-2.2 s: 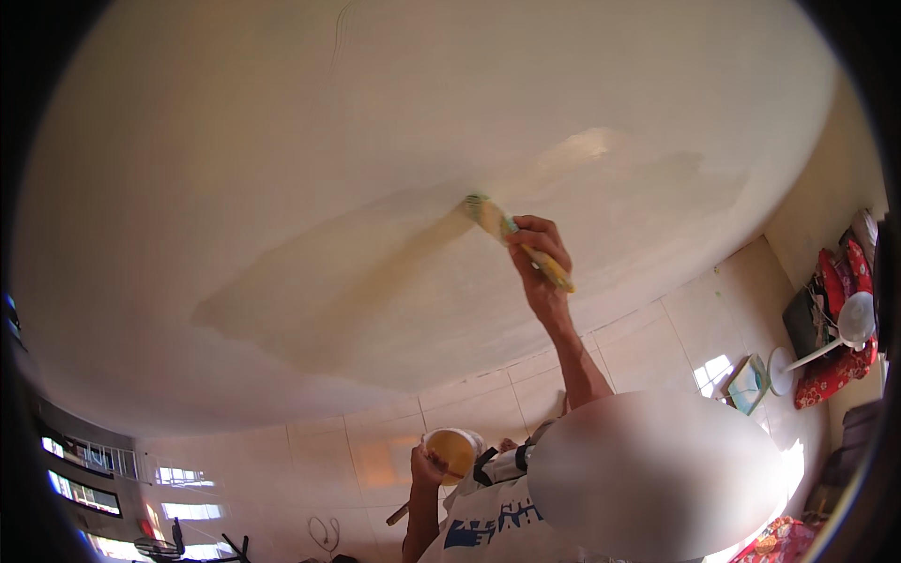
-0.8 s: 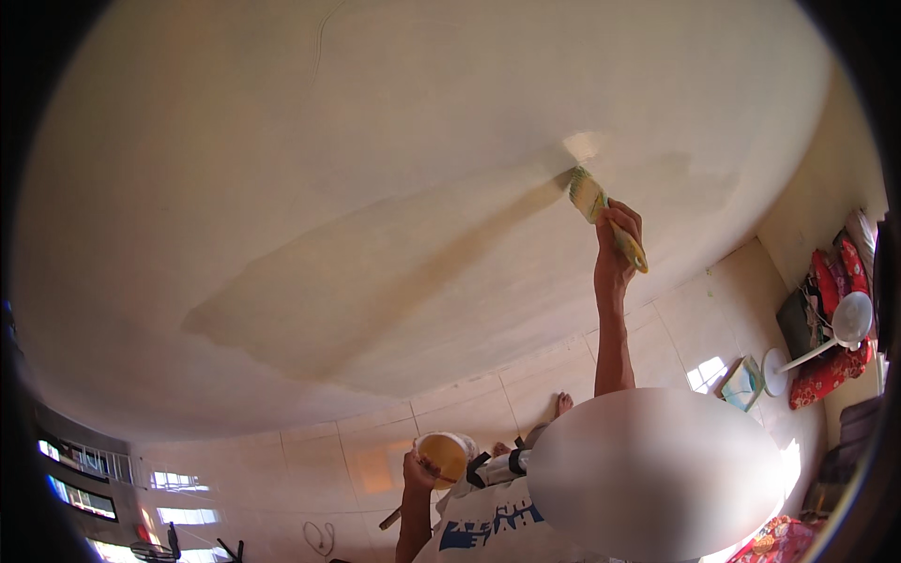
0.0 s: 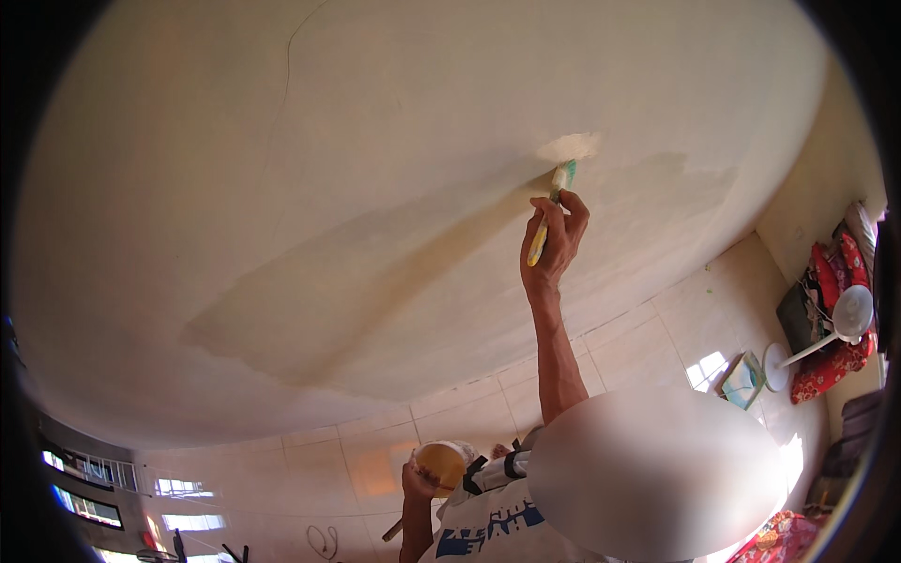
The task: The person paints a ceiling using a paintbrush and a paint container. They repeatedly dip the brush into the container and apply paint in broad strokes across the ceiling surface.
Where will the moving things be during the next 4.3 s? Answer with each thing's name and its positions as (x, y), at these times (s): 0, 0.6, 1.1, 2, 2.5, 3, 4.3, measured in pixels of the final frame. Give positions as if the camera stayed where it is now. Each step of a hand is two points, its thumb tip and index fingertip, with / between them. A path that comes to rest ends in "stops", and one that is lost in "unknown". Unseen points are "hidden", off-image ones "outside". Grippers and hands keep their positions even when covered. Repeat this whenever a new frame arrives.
yellow-green paintbrush: (552, 208) (562, 224) (560, 212) (540, 236) (501, 243) (543, 207) (375, 303)
right hand: (540, 212)/(536, 200) (547, 227)/(548, 215) (551, 215)/(550, 204) (533, 242)/(532, 231) (498, 243)/(497, 229) (529, 208)/(528, 191) (378, 306)/(368, 293)

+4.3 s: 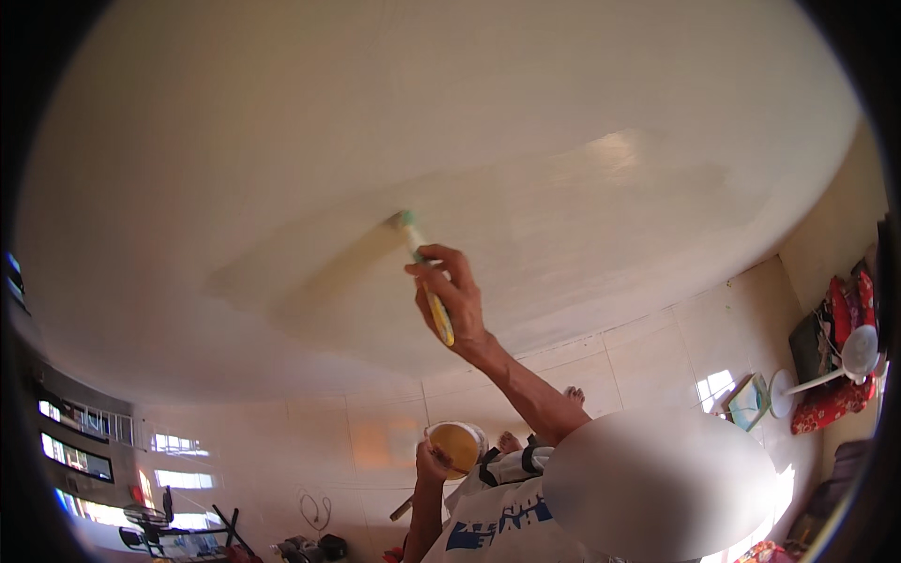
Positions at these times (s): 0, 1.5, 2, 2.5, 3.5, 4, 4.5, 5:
yellow-green paintbrush: (425, 273) (687, 194) (587, 226) (721, 203) (608, 376) (616, 413) (622, 410) (582, 397)
white paint bucket: (455, 449) (474, 432) (478, 430) (492, 424) (554, 415) (577, 444) (587, 439) (602, 442)
left hand: (428, 437)/(432, 445) (444, 423)/(447, 432) (451, 418)/(455, 427) (461, 412)/(466, 420) (529, 392)/(545, 404) (555, 413)/(570, 421) (559, 411)/(583, 419) (574, 403)/(598, 407)
right hand: (427, 277)/(421, 263) (681, 196)/(684, 186) (581, 238)/(583, 221) (712, 200)/(715, 194) (609, 368)/(603, 373) (620, 409)/(614, 405) (627, 403)/(623, 403) (580, 413)/(577, 408)

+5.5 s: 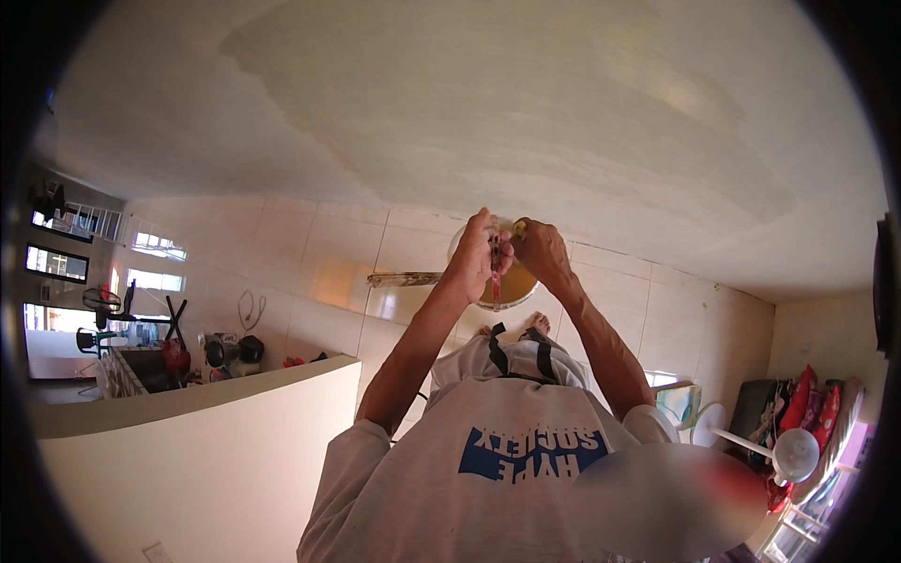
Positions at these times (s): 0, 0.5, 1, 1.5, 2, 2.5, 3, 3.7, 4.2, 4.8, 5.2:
yellow-green paintbrush: (515, 231) (542, 254) (543, 264) (664, 139) (705, 68) (748, 111) (655, 48) (751, 105) (780, 133) (743, 120) (702, 104)
white paint bucket: (497, 267) (495, 265) (502, 268) (499, 255) (480, 272) stops
left hand: (480, 208)/(508, 237) (467, 211)/(493, 238) (468, 203)/(492, 231) (452, 214)/(476, 235) (441, 236)/(458, 253) (438, 246)/(454, 262) (439, 243)/(456, 259) stops
right hand: (508, 242)/(514, 239) (558, 245)/(549, 249) (571, 266)/(557, 261) (675, 151)/(674, 141) (699, 70)/(703, 58) (739, 109)/(745, 99) (647, 52)/(654, 42) (746, 106)/(752, 99) (774, 129)/(779, 122) (736, 118)/(741, 109) (689, 104)/(698, 96)

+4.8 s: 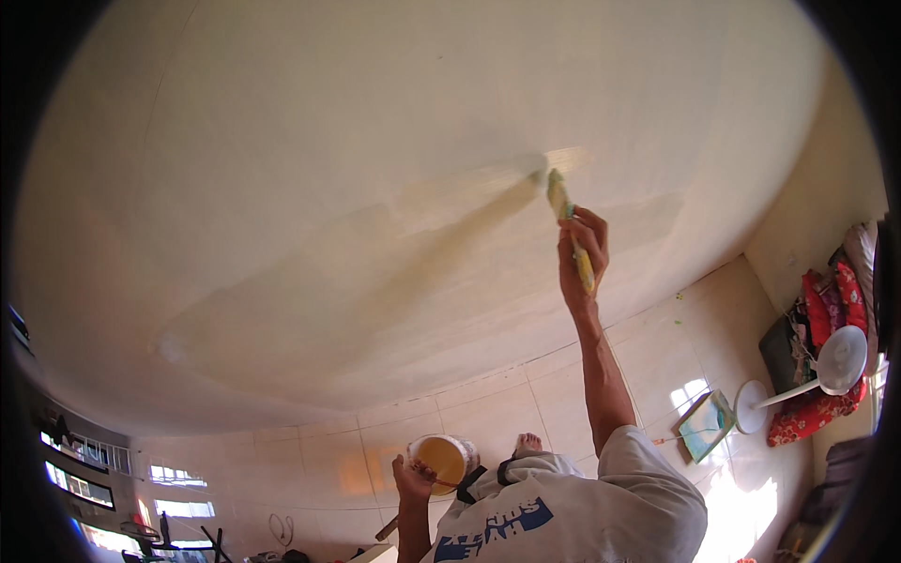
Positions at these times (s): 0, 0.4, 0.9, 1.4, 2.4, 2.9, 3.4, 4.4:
yellow-green paintbrush: (570, 228) (528, 240) (599, 221) (445, 267) (447, 273) (483, 226) (445, 240) (556, 211)
right hand: (564, 229)/(561, 221) (518, 248)/(518, 237) (592, 224)/(588, 216) (438, 272)/(432, 264) (444, 275)/(437, 268) (472, 230)/(467, 217) (442, 243)/(435, 233) (554, 212)/(553, 202)

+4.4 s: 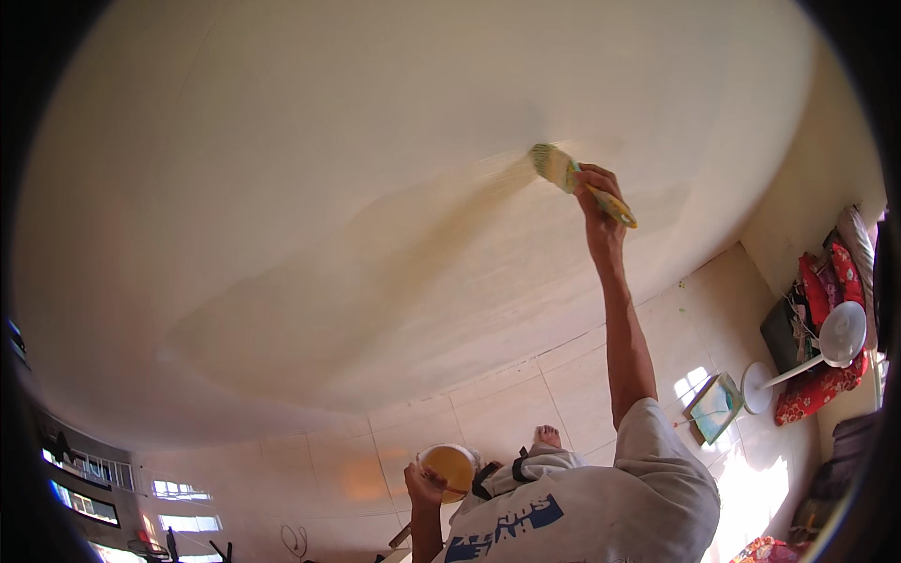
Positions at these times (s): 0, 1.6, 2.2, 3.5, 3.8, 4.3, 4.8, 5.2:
yellow-green paintbrush: (581, 183) (557, 204) (621, 191) (645, 209) (608, 221) (618, 222) (622, 225) (596, 234)
right hand: (580, 185)/(578, 175) (551, 212)/(551, 194) (618, 196)/(619, 183) (640, 212)/(642, 206) (597, 229)/(599, 219) (616, 230)/(617, 224) (613, 228)/(615, 222) (595, 242)/(596, 237)

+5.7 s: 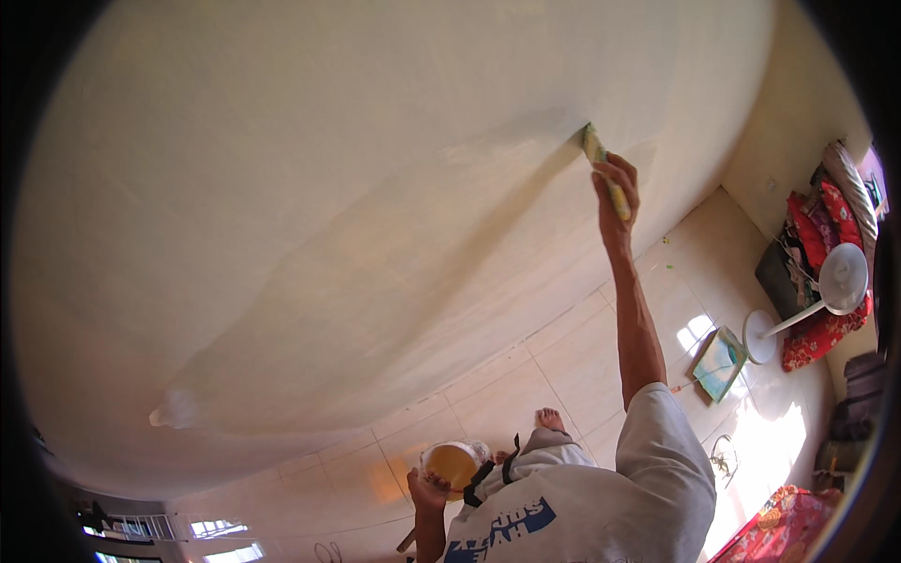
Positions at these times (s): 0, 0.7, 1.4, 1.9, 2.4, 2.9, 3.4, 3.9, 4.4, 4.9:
yellow-green paintbrush: (604, 169) (605, 164) (531, 198) (634, 130) (512, 181) (371, 264) (290, 322) (306, 289) (227, 345) (303, 286)
white paint bucket: (450, 469) (452, 468) (451, 468) (451, 468) (453, 466) (451, 472) (440, 488) (436, 491) (432, 499) (433, 499)
left hand: (412, 467)/(429, 473) (412, 468)/(429, 473) (413, 467)/(430, 473) (412, 467)/(429, 473) (412, 467)/(430, 472) (416, 471)/(432, 474) (407, 482)/(421, 490) (405, 485)/(417, 494) (404, 495)/(416, 502) (403, 495)/(414, 505)
right hand: (594, 177)/(596, 167) (604, 167)/(603, 160) (527, 205)/(524, 193) (631, 131)/(632, 121) (501, 185)/(498, 174) (365, 282)/(350, 270) (297, 329)/(283, 325) (304, 303)/(288, 296) (232, 351)/(219, 347) (299, 299)/(283, 296)

